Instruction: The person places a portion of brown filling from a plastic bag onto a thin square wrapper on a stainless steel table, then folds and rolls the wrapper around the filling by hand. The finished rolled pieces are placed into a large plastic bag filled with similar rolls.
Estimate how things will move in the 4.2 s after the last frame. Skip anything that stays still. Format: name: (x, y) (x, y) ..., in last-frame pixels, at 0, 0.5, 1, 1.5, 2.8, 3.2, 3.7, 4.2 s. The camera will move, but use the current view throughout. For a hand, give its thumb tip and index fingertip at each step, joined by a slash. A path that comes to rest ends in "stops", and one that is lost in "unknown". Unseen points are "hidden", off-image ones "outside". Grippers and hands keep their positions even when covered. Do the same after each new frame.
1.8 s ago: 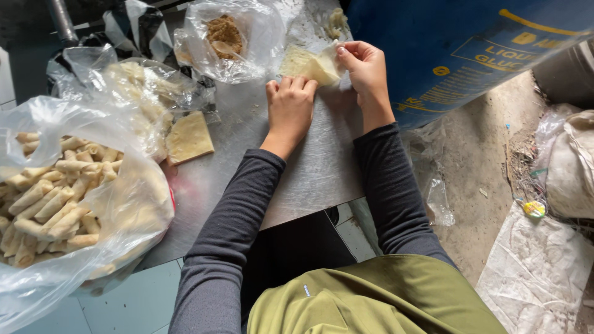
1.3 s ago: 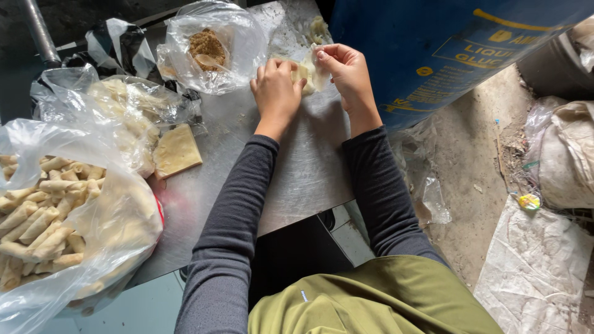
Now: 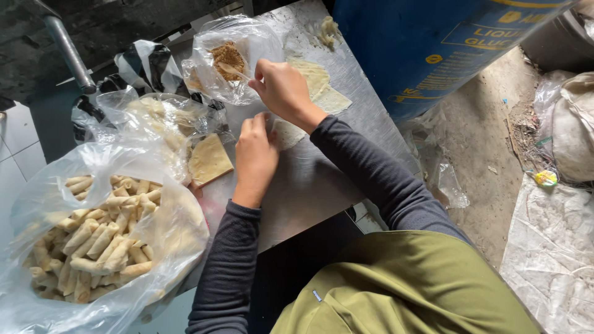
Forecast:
small clear plastic spoon: (241, 75) (244, 59) (247, 61) (300, 124) (239, 70) stops
left hand: (273, 132)/(266, 114) (280, 136)/(270, 122) (280, 136)/(268, 120) (276, 140)/(266, 123) (277, 138)/(270, 130) (280, 135)/(271, 130) (279, 133)/(270, 131) (281, 139)/(276, 132)
right hand: (250, 83)/(262, 79) (252, 56)/(253, 54) (267, 64)/(268, 63) (325, 124)/(321, 122) (259, 61)/(263, 58) (302, 132)/(307, 127) (291, 142)/(288, 131) (291, 144)/(285, 138)

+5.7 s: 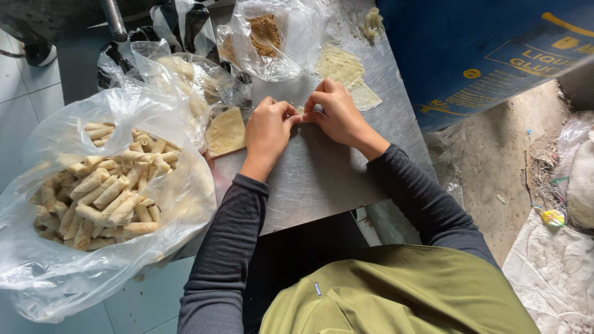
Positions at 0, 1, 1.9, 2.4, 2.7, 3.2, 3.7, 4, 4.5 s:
small clear plastic spoon: (271, 46) (271, 46) (271, 46) (276, 50) (273, 50) (275, 40) (281, 44) (278, 40) (283, 32)
thin pale pastry wrapper: (365, 96) (365, 96) (317, 99) (309, 118) (309, 118) (309, 118) (313, 119) (311, 119) (308, 120)
left hand: (298, 117)/(293, 112) (291, 110)/(280, 104) (164, 188)/(149, 194) (281, 131)/(272, 133) (291, 122)/(274, 114) (300, 127)/(286, 123) (300, 119)/(294, 114) (299, 119)/(293, 114) (295, 121)/(288, 114)
right hand: (305, 119)/(310, 111) (304, 110)/(309, 103) (325, 105)/(329, 105) (287, 60)/(299, 50) (283, 66)/(292, 55) (300, 49)/(301, 45) (298, 49)/(296, 47) (288, 43)/(287, 37) (310, 22)/(300, 21)

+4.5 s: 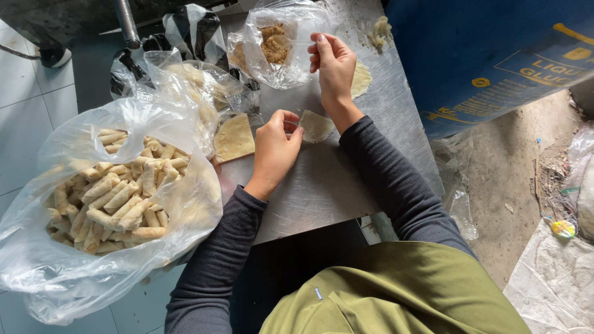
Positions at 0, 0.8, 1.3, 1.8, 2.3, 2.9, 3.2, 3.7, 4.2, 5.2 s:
small clear plastic spoon: (291, 40) (334, 118) (328, 124) (331, 77) (279, 50) stops
left hand: (301, 128)/(295, 120) (298, 125)/(295, 115) (299, 125)/(295, 115) (298, 124)/(301, 115) (312, 129)/(305, 126) (309, 144)/(305, 134) (307, 137)/(306, 135) (305, 126)/(302, 122) (307, 128)/(302, 129) (304, 120)/(299, 117)
right hand: (319, 31)/(309, 29) (368, 108)/(358, 108) (359, 118)/(352, 117) (368, 73)/(359, 71) (333, 113)/(338, 105) (319, 131)/(319, 118) (316, 133)/(314, 127) (311, 126)/(312, 122) (313, 132)/(315, 125) (310, 124)/(315, 115)

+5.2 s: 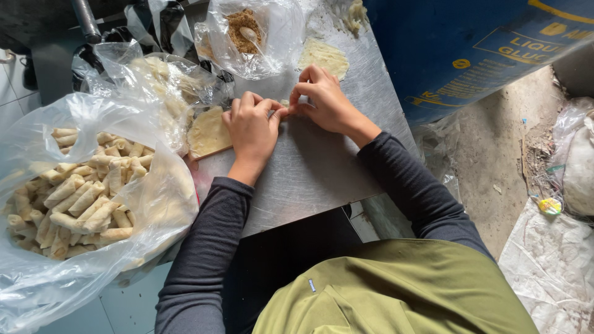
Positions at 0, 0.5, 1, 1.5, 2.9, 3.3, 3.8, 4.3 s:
small clear plastic spoon: (251, 38) (251, 38) (251, 38) (251, 38) (257, 41) (263, 30) (264, 33) (291, 68)
thin pale pastry wrapper: (324, 59) (324, 59) (320, 63) (328, 62) (294, 115) stops
left hand: (285, 110)/(279, 107) (279, 107)/(267, 102) (291, 105)/(280, 102) (127, 222)/(116, 219) (280, 112)/(271, 95) (286, 115)/(274, 96) (282, 112)/(272, 95) (277, 111)/(269, 94)
right hand: (291, 115)/(296, 105) (292, 106)/(296, 98) (324, 87)/(326, 72) (342, 51)/(342, 51) (271, 65)/(272, 51) (281, 40)/(276, 32) (283, 33)/(279, 30) (327, 75)/(318, 69)

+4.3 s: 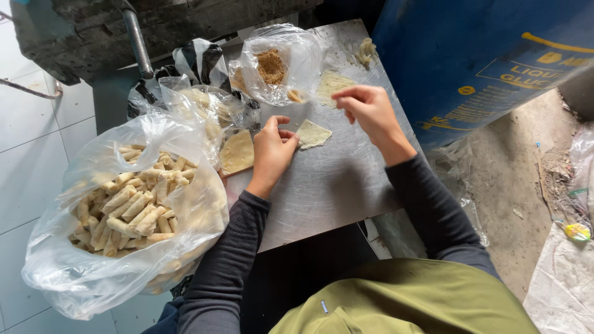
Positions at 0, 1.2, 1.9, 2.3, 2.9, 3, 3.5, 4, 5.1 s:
small clear plastic spoon: (308, 96) (338, 121) (283, 78) stops
thin pale pastry wrapper: (313, 135) (314, 132) (317, 132) (314, 130) (312, 126) (310, 125) (310, 127) (310, 126) (306, 118)
left hand: (295, 135)/(287, 120) (299, 127)/(293, 119) (312, 136)/(308, 134) (312, 148)/(309, 136) (309, 134)/(306, 132) (311, 134)/(307, 129) (310, 137)/(305, 137) (307, 126)/(303, 126) (295, 114)/(289, 116)
right hand: (341, 102)/(333, 97) (372, 126)/(361, 120) (331, 127)/(338, 120) (321, 133)/(324, 123) (318, 135)/(314, 133) (318, 131)/(316, 129) (318, 136)/(320, 131) (312, 129)/(316, 124) (307, 113)/(312, 108)

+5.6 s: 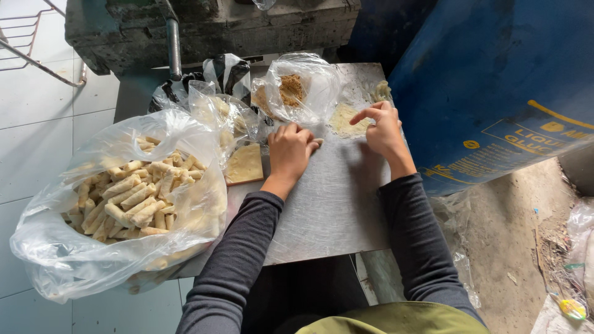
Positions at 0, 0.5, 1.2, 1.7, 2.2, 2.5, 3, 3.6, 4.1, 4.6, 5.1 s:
small clear plastic spoon: (301, 102) (301, 102) (301, 102) (301, 102) (301, 102) (301, 102) (301, 103) (304, 92) (303, 92) (304, 93) (319, 111)
thin pale pastry wrapper: (349, 121) (349, 121) (343, 120) (349, 122) (316, 138) (324, 154) stops
left hand: (319, 144)/(310, 140) (198, 182)/(183, 186) (338, 139)/(337, 128) (338, 121)/(338, 116) (310, 136)/(313, 131) (312, 154)/(304, 144) (311, 154)/(305, 141) (312, 157)/(307, 142) (311, 157)/(306, 142) (309, 154)/(303, 140) (306, 154)/(301, 139)
right hand: (369, 127)/(351, 123) (375, 125)/(361, 120) (347, 128)/(348, 124) (350, 115)/(351, 113) (341, 120)/(340, 118) (333, 120)/(334, 117) (307, 113)/(312, 106) (318, 101)/(316, 98) (319, 100)/(318, 97) (318, 99)/(317, 96) (344, 122)/(340, 119)

